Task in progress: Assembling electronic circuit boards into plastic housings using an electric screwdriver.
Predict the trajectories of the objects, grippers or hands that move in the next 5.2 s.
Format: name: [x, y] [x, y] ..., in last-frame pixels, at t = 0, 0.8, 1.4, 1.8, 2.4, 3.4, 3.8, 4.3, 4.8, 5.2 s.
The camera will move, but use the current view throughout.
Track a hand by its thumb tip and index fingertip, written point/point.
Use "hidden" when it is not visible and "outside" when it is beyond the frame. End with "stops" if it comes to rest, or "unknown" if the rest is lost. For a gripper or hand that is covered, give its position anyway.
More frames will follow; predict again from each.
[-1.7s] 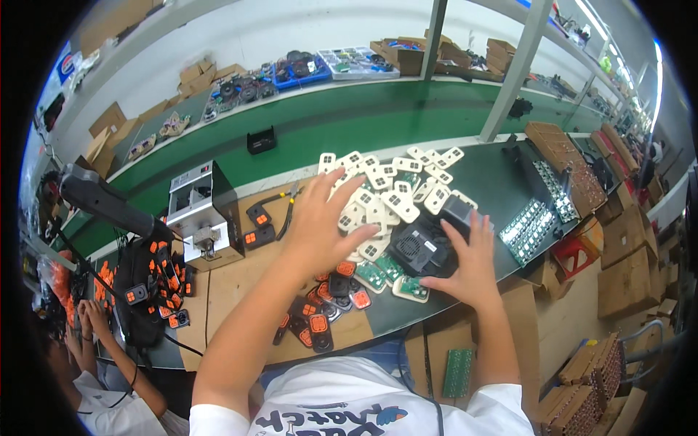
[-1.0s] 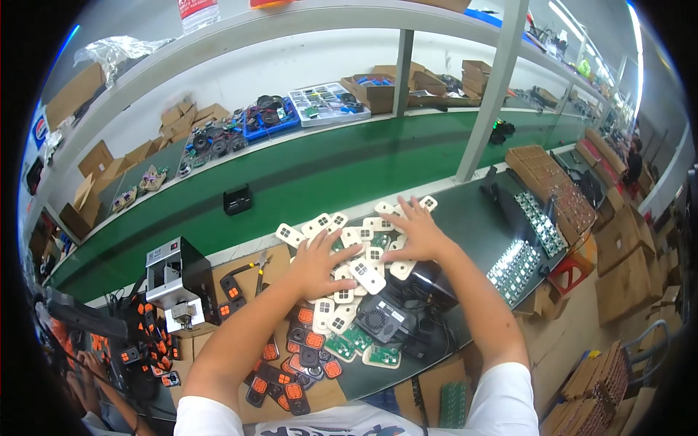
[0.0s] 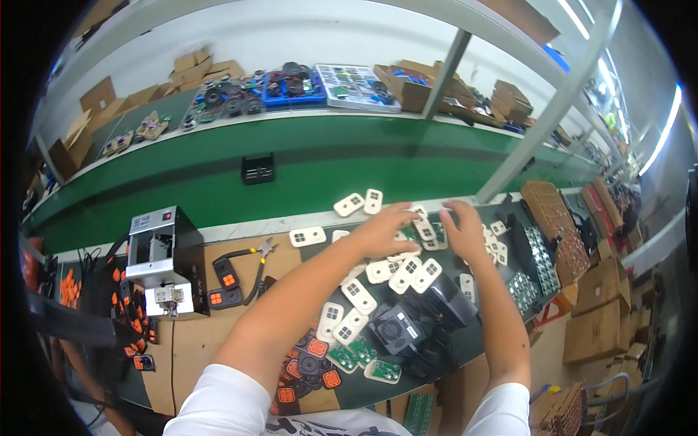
pile of white plastic housings: [414, 245] [439, 249] [366, 269] [390, 246] [476, 248] stops
pair of white plastic housings: [339, 324] [339, 324] [339, 324] [339, 324] hidden [355, 320] [335, 300] [470, 237] hidden hidden
white housing with circuit board: [383, 372] [383, 372] [383, 372] [383, 372] [383, 372] [383, 372] [383, 372] [383, 372] [384, 383] [505, 263]
pair of white housings with circuit boards: [351, 354] [351, 354] [351, 354] [351, 354] [351, 354] [351, 354] [351, 354] [351, 354] [365, 351] [366, 350]
left hand: [415, 247]/[418, 215] [443, 232]/[444, 225] [357, 297]/[359, 242] [385, 268]/[377, 242] [478, 246]/[470, 220] [366, 331]/[346, 308] [372, 274]/[348, 276] [469, 220]/[447, 230] [362, 376]/[372, 339] [361, 357]/[367, 345]
right hand: [444, 215]/[448, 206] [443, 257]/[442, 237] [385, 285]/[377, 247] [401, 256]/[398, 226] [495, 248]/[502, 235] [394, 260]/[398, 247] [446, 210]/[458, 206] [470, 296]/[480, 288] [387, 390]/[394, 373] [504, 260]/[513, 251]

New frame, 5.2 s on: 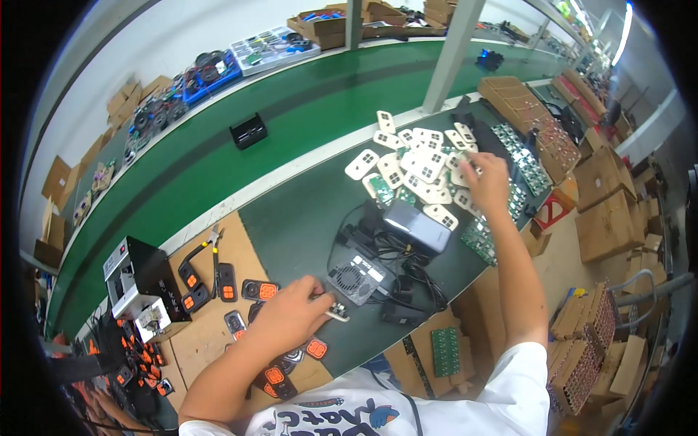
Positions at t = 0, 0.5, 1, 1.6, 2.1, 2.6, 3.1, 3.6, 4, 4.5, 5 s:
green circuit board panel: [485, 231] [494, 221] [492, 310] [163, 350] [188, 333] [137, 399] [125, 418] [125, 403] [137, 424] [136, 422] [137, 404]
green circuit board half panel: hidden hidden hidden hidden [311, 243] [284, 260] stops
green circuit board strip: hidden hidden hidden hidden hidden hidden hidden [190, 354] [213, 391] stops
left hand: [328, 317]/[329, 303] [445, 141]/[428, 135] [451, 300]/[485, 292] [269, 234]/[246, 219] [193, 291]/[198, 292] [209, 343]/[197, 323] [211, 367]/[202, 362] [208, 370]/[199, 370] [151, 435]/[143, 413] [149, 356]/[158, 359] [142, 351]/[161, 359]
right hand: [464, 166]/[472, 154] [492, 241]/[497, 248] [504, 324]/[501, 304] [294, 229]/[322, 205] [294, 216]/[312, 209] [223, 338]/[218, 304] [217, 355]/[215, 328] [205, 322]/[204, 326] [165, 344]/[176, 374] [188, 380]/[189, 371] [186, 363]/[190, 359]

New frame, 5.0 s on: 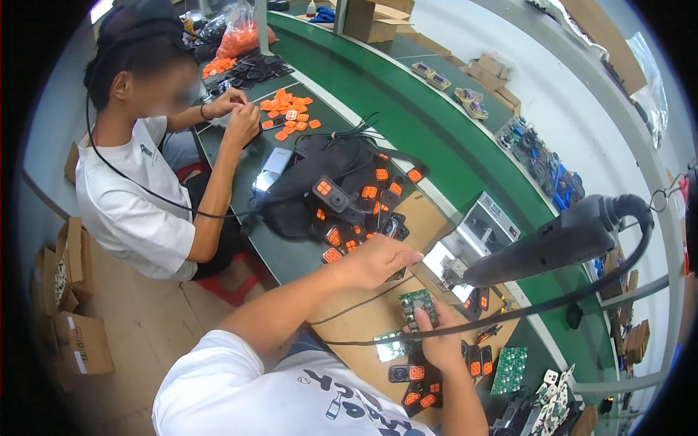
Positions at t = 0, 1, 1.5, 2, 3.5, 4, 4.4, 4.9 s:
green circuit board panel: [419, 308] [404, 309] [404, 308] [389, 234] hidden hidden hidden hidden
green circuit board strip: [393, 344] [393, 344] [393, 344] [393, 344] [401, 310] [379, 277] [383, 280] [381, 263]
left hand: [421, 259]/[407, 276] [412, 262]/[401, 264] [419, 293]/[406, 284] [397, 237]/[384, 225] [408, 270]/[404, 258] [383, 242]/[377, 258] [390, 268]/[379, 268] [380, 227]/[377, 223]
right hand: [414, 311]/[414, 310] [399, 300]/[400, 303] [394, 303]/[403, 304] [389, 307]/[410, 285] [401, 316]/[408, 320] [383, 301]/[395, 296] [381, 287]/[397, 278] [385, 290]/[406, 285]

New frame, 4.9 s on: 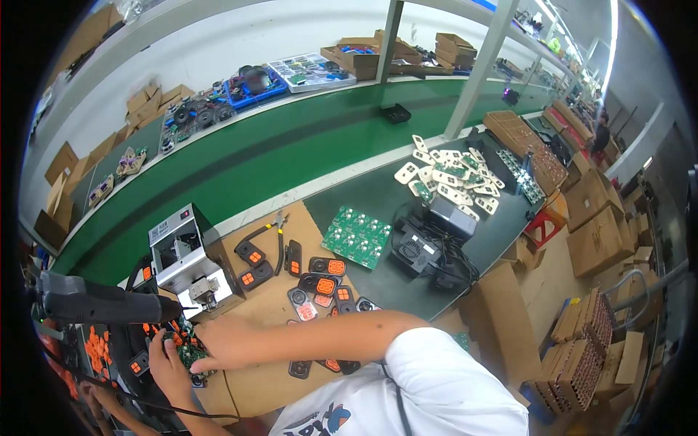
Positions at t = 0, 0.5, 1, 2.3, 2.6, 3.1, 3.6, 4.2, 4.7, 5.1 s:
green circuit board half panel: [357, 237] [361, 228] [344, 235] [236, 328] [272, 313] [284, 316] [241, 342] [215, 352] [218, 335] [234, 351]
green circuit board strip: hidden hidden hidden hidden [233, 330] [250, 349] [241, 374] stops
left hand: [164, 341]/[166, 337] [151, 378]/[158, 373] [242, 365]/[233, 358] [240, 335]/[228, 319] [245, 319]/[232, 319] [259, 355]/[224, 344] [197, 325]/[202, 328] [172, 317]/[201, 331] [195, 317]/[193, 320] [168, 323]/[190, 333]
right hand: [202, 367]/[214, 337] [317, 274]/[326, 233] [344, 241]/[347, 195] [247, 323]/[250, 300] [260, 316]/[275, 294] [260, 282]/[237, 301] [263, 346]/[264, 312] [234, 356]/[238, 357] [210, 336]/[221, 341] [230, 354]/[235, 351]

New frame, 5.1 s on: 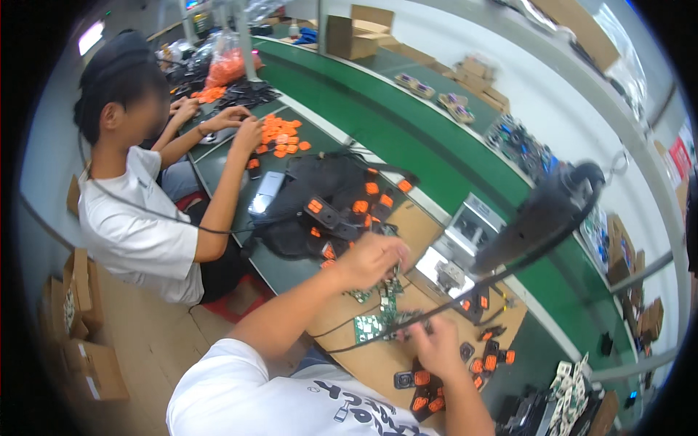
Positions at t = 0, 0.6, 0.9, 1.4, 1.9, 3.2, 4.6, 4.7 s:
green circuit board half panel: [409, 322] [390, 304] [398, 289] hidden hidden hidden hidden hidden
green circuit board strip: [371, 327] [371, 327] [371, 327] [371, 327] [390, 323] [420, 327] [374, 285] [366, 282]
pile of black and orange housings: [453, 373] [453, 373] [453, 373] [468, 373] [487, 369] [478, 383] stops
left hand: [406, 246]/[400, 268] [403, 268]/[395, 286] [404, 306]/[405, 284] [393, 259]/[399, 238] [382, 342]/[390, 314] [394, 254]/[395, 277] [379, 277]/[378, 278] [368, 265]/[367, 273]
right hand: [406, 320]/[404, 319] [380, 319]/[393, 319] [420, 289]/[395, 302] [398, 388]/[412, 362] [443, 383]/[465, 364] [418, 328]/[416, 319] [363, 304]/[370, 309] [357, 304]/[366, 307]

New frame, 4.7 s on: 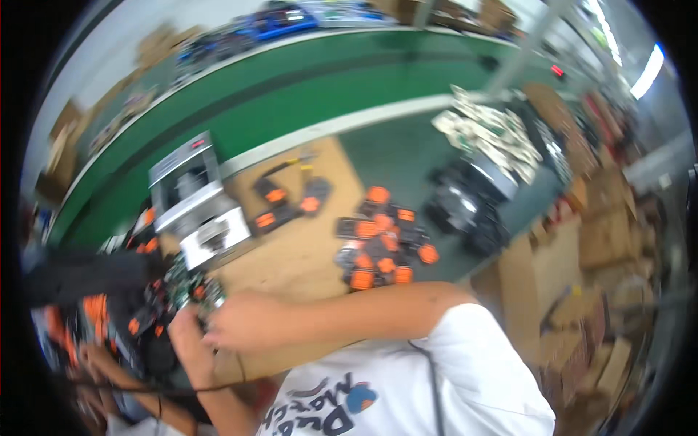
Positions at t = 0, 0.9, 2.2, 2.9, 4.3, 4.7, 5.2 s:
large green circuit board panel: [554, 153] [554, 153] [554, 153] [554, 153] [567, 126] [497, 162] [400, 271]
cardboard sheet with green board: hidden [479, 321] [461, 311] [465, 315] [465, 315] [465, 315] hidden
left hand: [189, 310]/[202, 309] [206, 307]/[194, 293] [332, 350]/[319, 334] [333, 344]/[323, 339] [347, 335]/[337, 332] [365, 349]/[353, 350] [346, 277]/[316, 272]
right hand: [214, 346]/[228, 329] [500, 341]/[494, 340] [446, 327]/[468, 318] [554, 286]/[557, 288] [564, 159]/[587, 141] [512, 209]/[546, 167] [415, 266]/[371, 261]

